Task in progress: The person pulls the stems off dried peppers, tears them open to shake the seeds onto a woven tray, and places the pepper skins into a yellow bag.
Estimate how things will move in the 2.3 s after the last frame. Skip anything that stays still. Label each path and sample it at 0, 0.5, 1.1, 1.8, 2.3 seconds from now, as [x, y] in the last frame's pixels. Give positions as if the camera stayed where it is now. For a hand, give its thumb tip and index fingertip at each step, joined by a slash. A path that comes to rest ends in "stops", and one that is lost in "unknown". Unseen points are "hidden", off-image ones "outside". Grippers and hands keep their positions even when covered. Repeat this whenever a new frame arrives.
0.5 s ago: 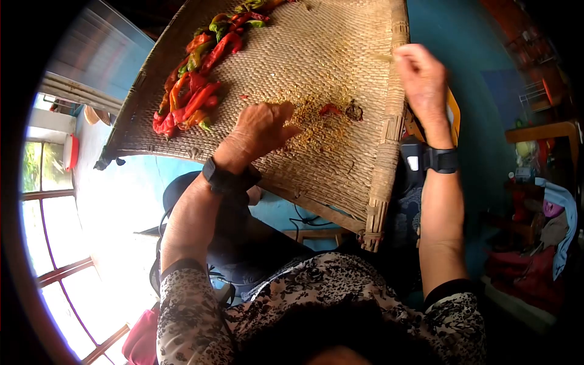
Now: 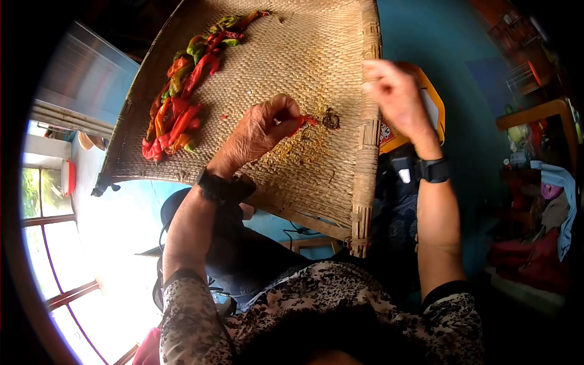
torn red pepper skin: [308, 120] [361, 80] hidden hidden hidden
left hand: [297, 121]/[296, 119] [324, 114]/[327, 103] [310, 122]/[314, 120] [290, 123]/[296, 119] [288, 130]/[293, 122]
right hand: [363, 82]/[361, 59] [373, 75]/[374, 78] [330, 119]/[330, 113] [333, 93]/[335, 96] [441, 97]/[450, 94]

